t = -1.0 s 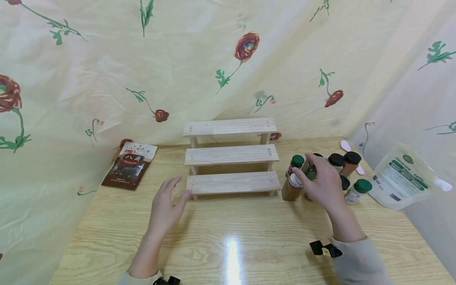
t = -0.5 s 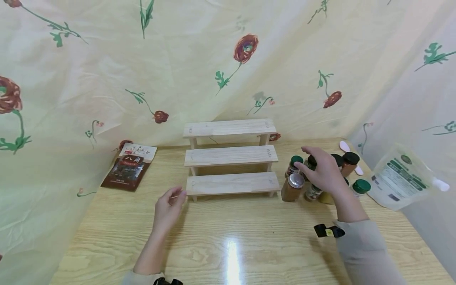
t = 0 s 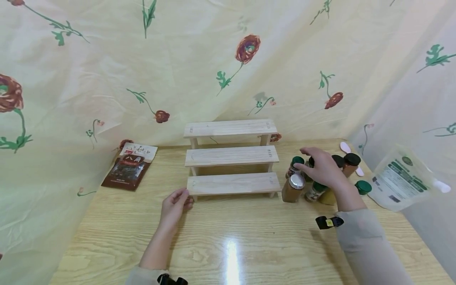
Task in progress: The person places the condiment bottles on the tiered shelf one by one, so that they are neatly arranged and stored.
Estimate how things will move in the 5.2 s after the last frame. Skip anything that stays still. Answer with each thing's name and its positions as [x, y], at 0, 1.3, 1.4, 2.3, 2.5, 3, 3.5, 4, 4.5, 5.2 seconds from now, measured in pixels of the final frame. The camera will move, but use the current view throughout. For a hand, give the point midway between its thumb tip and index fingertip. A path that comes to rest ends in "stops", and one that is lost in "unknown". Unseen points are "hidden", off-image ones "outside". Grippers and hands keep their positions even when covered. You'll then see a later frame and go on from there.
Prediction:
small green-capped bottle of red spice with white label: [294, 166] [295, 163] [296, 161] [290, 143] [288, 139] [276, 133] [261, 127] [245, 124] [231, 118] [208, 115]
right hand: [305, 158] [304, 157] [304, 155] [300, 135] [296, 130] [284, 122] [269, 117] [253, 113] [238, 108] [213, 103]

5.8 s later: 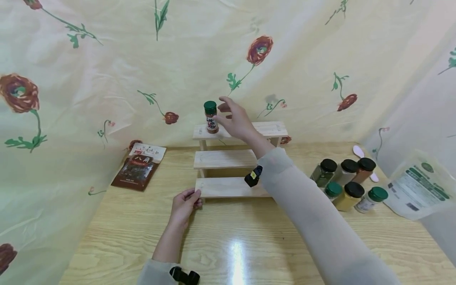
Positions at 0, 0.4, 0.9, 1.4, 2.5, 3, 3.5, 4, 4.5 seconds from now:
black-capped jar of green herbs: [324, 171] [324, 171] [324, 171] [324, 171] [324, 171] [324, 171] [326, 172] [323, 168] [323, 152]
right hand: [223, 106] [232, 118] [255, 130] [277, 139] [321, 153] [331, 162] [332, 166] [333, 159] [331, 144]

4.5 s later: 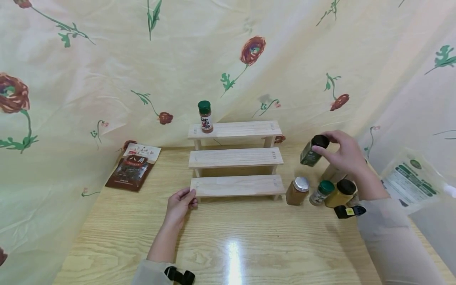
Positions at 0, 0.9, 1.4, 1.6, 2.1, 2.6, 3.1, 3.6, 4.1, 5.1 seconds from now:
black-capped jar of green herbs: [314, 150] [294, 130] [277, 124] [270, 121] [255, 116] [238, 114] stops
right hand: [324, 142] [303, 121] [285, 112] [278, 110] [261, 105] [243, 103] [240, 102] [251, 108] [273, 120] [305, 139]

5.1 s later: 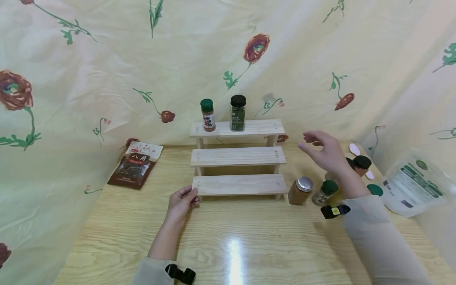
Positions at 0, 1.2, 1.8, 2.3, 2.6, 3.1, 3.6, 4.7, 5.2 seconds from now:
black-capped jar of grey powder: [340, 167] [340, 167] [339, 170] [334, 169] [333, 169] [331, 162] [326, 148] [299, 117] [280, 113]
right hand: [308, 139] [346, 159] [351, 162] [344, 162] [340, 160] [340, 152] [337, 137] [309, 105] [289, 100]

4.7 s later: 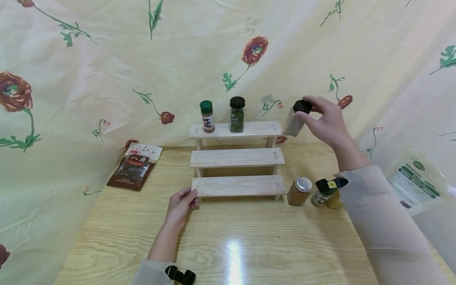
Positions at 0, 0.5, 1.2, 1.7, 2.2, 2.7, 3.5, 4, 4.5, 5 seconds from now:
black-capped jar of grey powder: [297, 118] [278, 114] [268, 114] stops
black-capped jar of red-brown powder: [353, 169] [353, 169] [353, 169] [353, 169] [353, 169] [353, 169] [353, 171] [353, 170] [350, 157] [340, 154]
right hand: [307, 106] [287, 102] [278, 101] [298, 116] [320, 132] [343, 143] [363, 166] [364, 164] [362, 149] [352, 143]

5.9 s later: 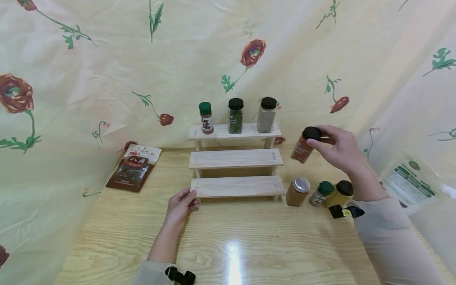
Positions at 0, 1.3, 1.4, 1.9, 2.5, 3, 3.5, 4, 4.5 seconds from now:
black-capped jar of red-brown powder: [306, 145] [251, 146] [247, 145] [229, 145] [208, 146] stops
right hand: [316, 135] [259, 137] [255, 136] [236, 135] [212, 138] [218, 138] [247, 145] [270, 153] [291, 162]

